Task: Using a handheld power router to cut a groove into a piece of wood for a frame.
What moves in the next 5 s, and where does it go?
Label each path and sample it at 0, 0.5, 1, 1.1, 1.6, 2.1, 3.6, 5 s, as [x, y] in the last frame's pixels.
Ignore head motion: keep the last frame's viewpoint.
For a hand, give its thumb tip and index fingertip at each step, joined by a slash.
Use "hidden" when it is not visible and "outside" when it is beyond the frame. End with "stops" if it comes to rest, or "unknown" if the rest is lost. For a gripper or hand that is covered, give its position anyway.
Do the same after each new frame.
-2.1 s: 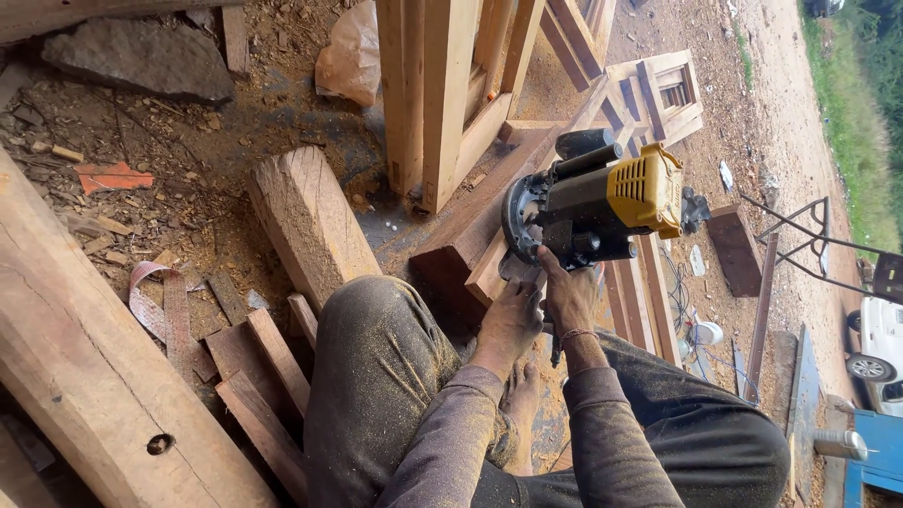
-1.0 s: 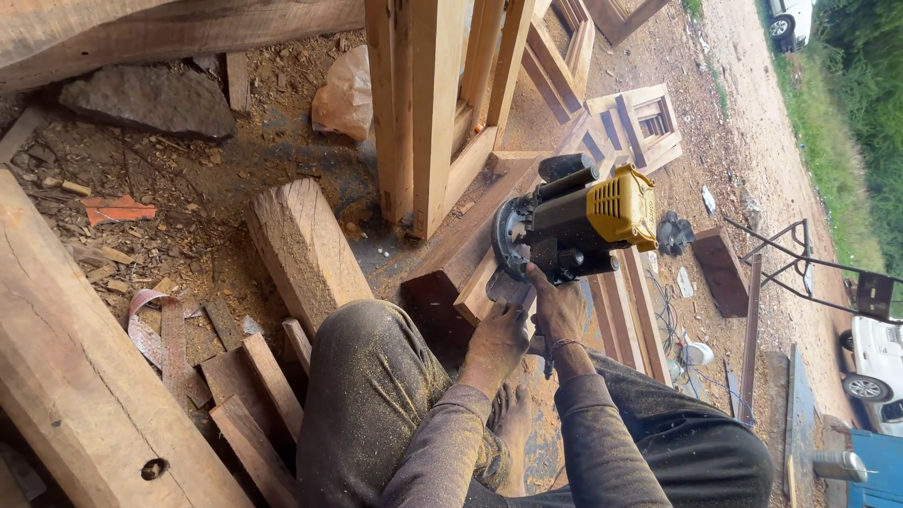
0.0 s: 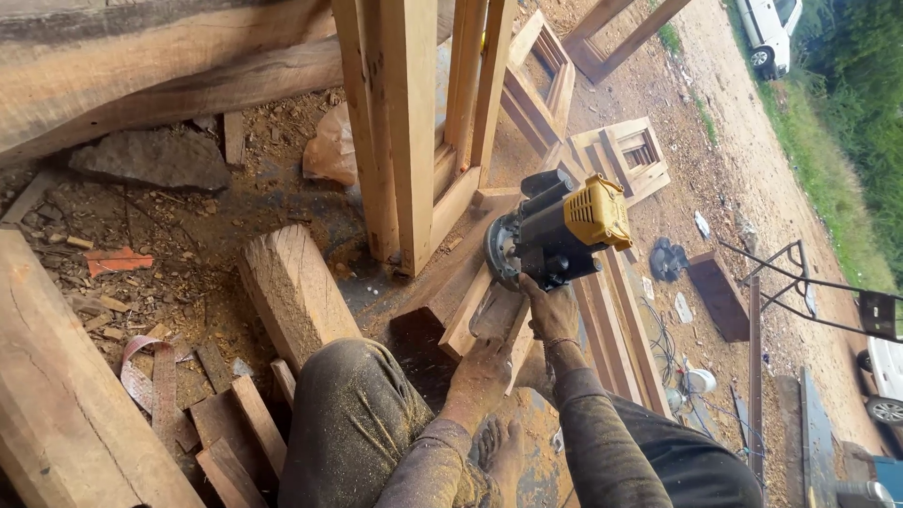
yellow and black power router: [556, 230] [552, 254] [538, 268] [541, 271] [551, 246] [556, 235] [562, 226] [563, 235]
long narrow wooden frame: [511, 271] [511, 283] [507, 274] [509, 275] [510, 275] [505, 274] [505, 284] [500, 293]
left hand: [502, 382]/[501, 363] [502, 381]/[500, 365] [490, 389]/[491, 371] [501, 393]/[498, 369] [504, 389]/[504, 358] [510, 374]/[501, 352] [501, 397]/[499, 369] [494, 410]/[487, 387]
right hand: [522, 276]/[540, 296] [513, 304]/[530, 324] [499, 320]/[521, 331] [501, 321]/[519, 331] [514, 296]/[536, 315] [519, 275]/[536, 297] [527, 266]/[536, 292] [527, 276]/[540, 298]

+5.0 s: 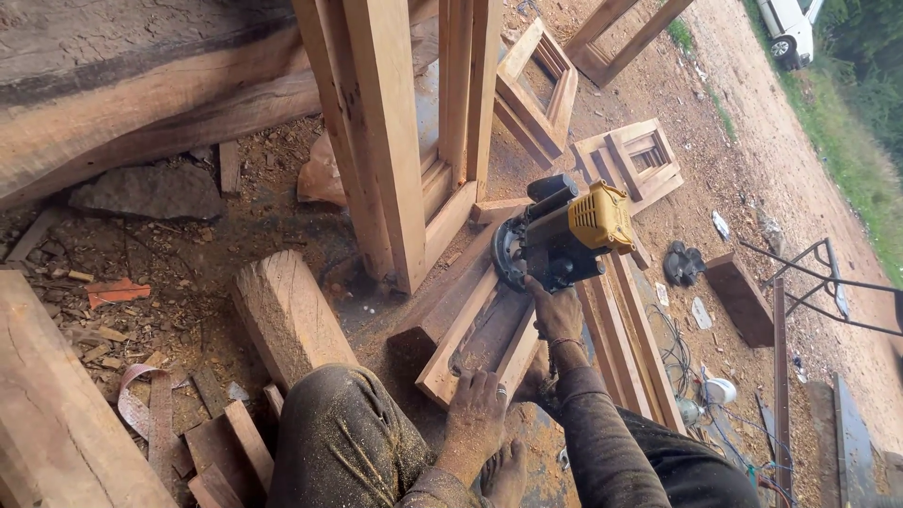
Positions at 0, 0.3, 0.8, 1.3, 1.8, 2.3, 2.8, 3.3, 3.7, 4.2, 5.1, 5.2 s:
yellow and black power router: [562, 234] [560, 230] [557, 229] [563, 235] [550, 242] [545, 247] [544, 243] [553, 236] [562, 223] [562, 222] [566, 217] [566, 214]
long narrow wooden frame: [501, 296] [499, 296] [498, 297] [497, 303] [499, 312] [491, 312] [495, 313] [499, 306] [498, 302] [500, 302] [509, 299] [508, 299]
left hand: [499, 416]/[491, 393] [498, 411]/[493, 387] [492, 416]/[488, 387] [488, 428]/[484, 402] [470, 286]/[456, 271] [487, 287]/[459, 253] [497, 283]/[465, 250] [502, 275]/[467, 241] [511, 264]/[473, 231] [516, 267]/[478, 233] [521, 259]/[488, 246] [521, 257]/[489, 250]
right hand: [526, 278]/[542, 299] [526, 275]/[548, 296] [529, 278]/[549, 297] [537, 286]/[553, 289] [525, 299]/[545, 308] [526, 305]/[552, 303] [536, 296]/[551, 283] [540, 292]/[555, 280] [544, 277]/[559, 273] [550, 278]/[565, 275] [556, 271]/[572, 265] [554, 271]/[571, 265]

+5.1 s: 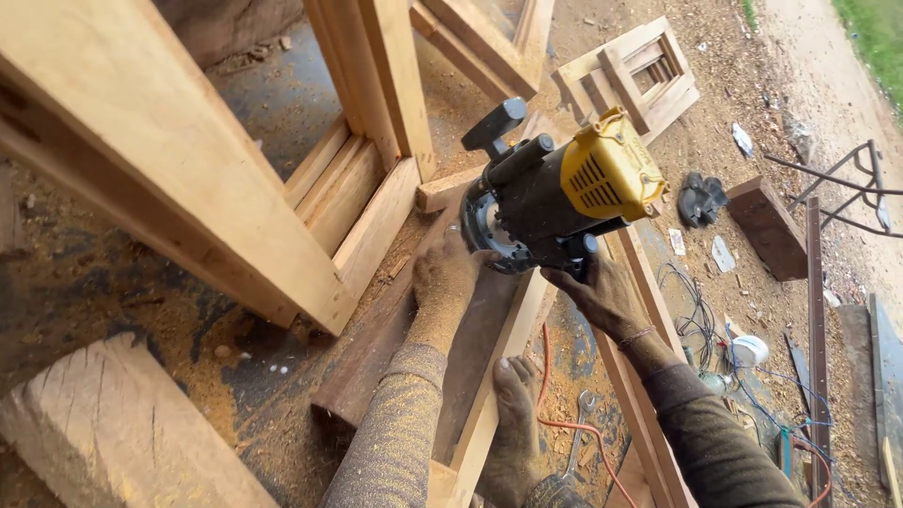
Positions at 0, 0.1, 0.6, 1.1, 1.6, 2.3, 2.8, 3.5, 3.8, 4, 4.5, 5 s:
yellow and black power router: [555, 192] [553, 188] [554, 211] [552, 217] [554, 203] [554, 215] [564, 203] [565, 195] [568, 188] [571, 178] [569, 182] [557, 237]
long narrow wooden frame: [490, 310] [488, 309] [486, 323] [486, 327] [482, 325] [487, 327] [488, 328] [491, 323] [491, 322] [495, 318] [487, 329] [482, 362]
left hand: [499, 256]/[456, 242] [500, 254]/[458, 246] [490, 273]/[446, 226] [492, 280]/[446, 239] [492, 263]/[451, 223] [485, 275]/[449, 230] [491, 251]/[453, 213] [493, 238]/[457, 199] [495, 234]/[461, 196] [496, 225]/[462, 188] [483, 300]/[454, 260] [453, 334]/[450, 319]
right hand: [547, 269]/[567, 253] [544, 269]/[566, 253] [540, 293]/[559, 281] [541, 300]/[559, 281] [543, 287]/[566, 261] [541, 304]/[558, 288] [537, 290]/[564, 287] [535, 276]/[563, 286] [540, 271]/[565, 280] [538, 264]/[565, 271] [534, 264]/[553, 263] [522, 311]/[553, 313]

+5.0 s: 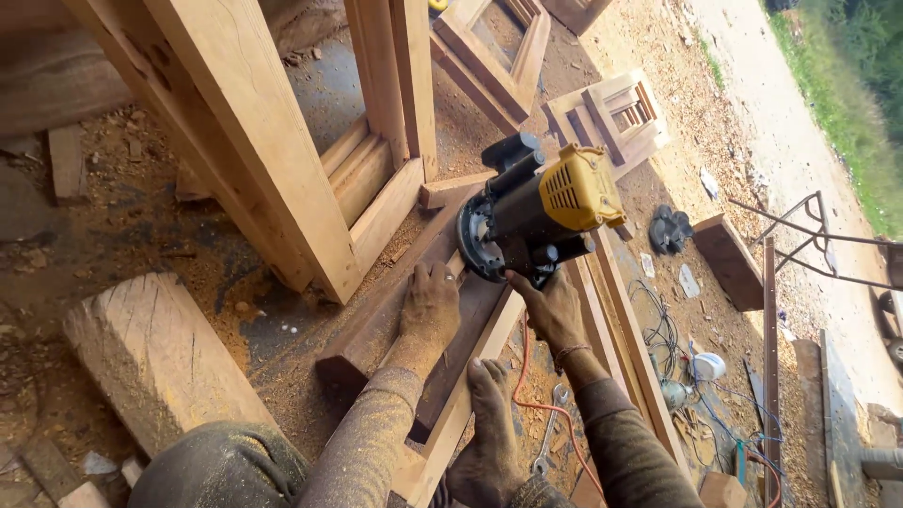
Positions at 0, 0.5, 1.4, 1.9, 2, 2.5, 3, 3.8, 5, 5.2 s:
yellow and black power router: [538, 210] [524, 239] [547, 216] [548, 213] [551, 212] [548, 211] [532, 223] [532, 220] [554, 216] [570, 218]
long narrow wooden frame: [473, 317] [451, 340] [477, 324] [479, 322] [481, 321] [476, 321] [469, 320] [454, 318] [485, 309] [489, 315]
left hand: [449, 292]/[447, 281] [460, 276]/[432, 245] [500, 286]/[467, 256] [499, 284]/[465, 255] [499, 282]/[465, 243] [498, 281]/[464, 220] [524, 282]/[502, 219] [478, 344]/[471, 285] [518, 280]/[500, 224] [513, 274]/[488, 224]
right hand: [508, 267]/[533, 277] [504, 309]/[538, 319] [538, 283]/[556, 264] [538, 282]/[554, 264] [539, 280]/[556, 261] [541, 278]/[555, 260] [535, 287]/[563, 281] [531, 287]/[558, 280] [551, 284]/[567, 264] [558, 285]/[569, 264]

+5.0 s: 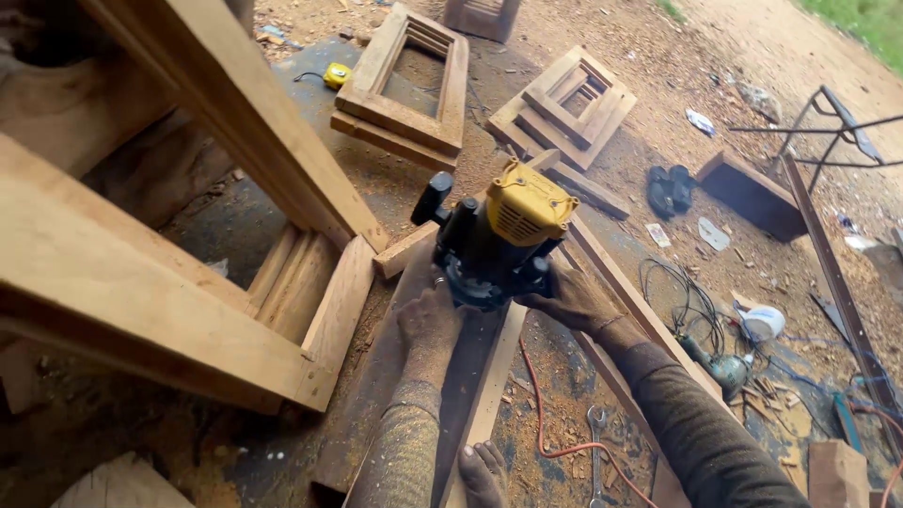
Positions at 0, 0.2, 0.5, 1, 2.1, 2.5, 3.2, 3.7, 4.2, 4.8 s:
yellow and black power router: [498, 234] [514, 230] [512, 230] [521, 220] [507, 225] [493, 222] [499, 219] [498, 224] [493, 219] [490, 218]
left hand: [489, 309]/[451, 259] [483, 304]/[440, 263] [480, 305]/[438, 269] [460, 285]/[441, 263] [478, 298]/[426, 262] [477, 300]/[429, 269] [461, 288]/[435, 261] [457, 280]/[438, 248] stops
right hand: [517, 305]/[531, 275] [524, 302]/[533, 274] [508, 300]/[538, 293] [525, 288]/[559, 290] [530, 288]/[539, 268] [507, 291]/[528, 270] [489, 287]/[509, 267] [483, 287]/[506, 303] [473, 282]/[499, 313] [466, 276]/[487, 310]

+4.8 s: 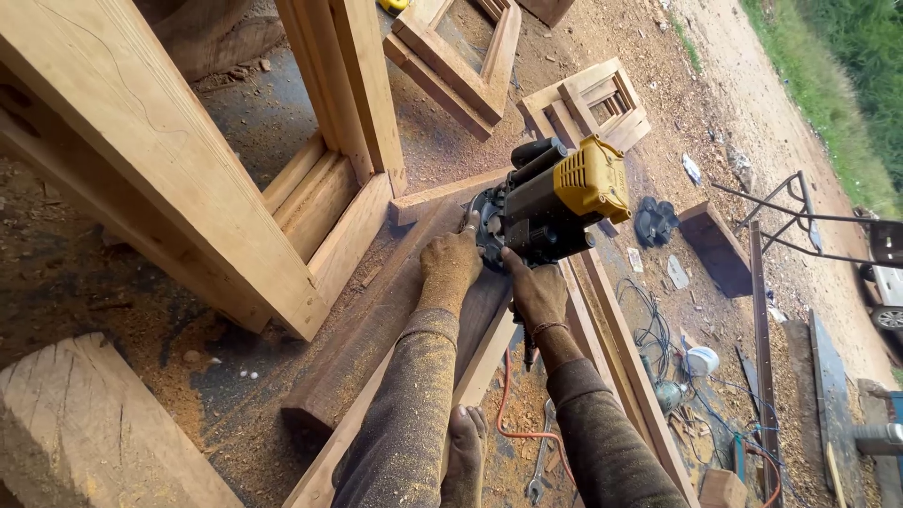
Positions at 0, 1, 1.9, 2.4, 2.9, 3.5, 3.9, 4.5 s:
yellow and black power router: [549, 202] [533, 206] [517, 203] [527, 195] stops
long narrow wooden frame: [463, 326] [453, 325] [445, 323] [451, 320] stops
left hand: [482, 251]/[472, 213] [461, 268]/[457, 225] [468, 282]/[440, 227] [476, 269]/[450, 217] [480, 265]/[453, 216] stops
right hand: [505, 252]/[514, 292] [502, 271]/[528, 292] [492, 274]/[519, 283] [504, 262]/[531, 268] [505, 260]/[527, 269] [512, 263]/[538, 258] [511, 266]/[537, 248] [508, 263]/[538, 243]

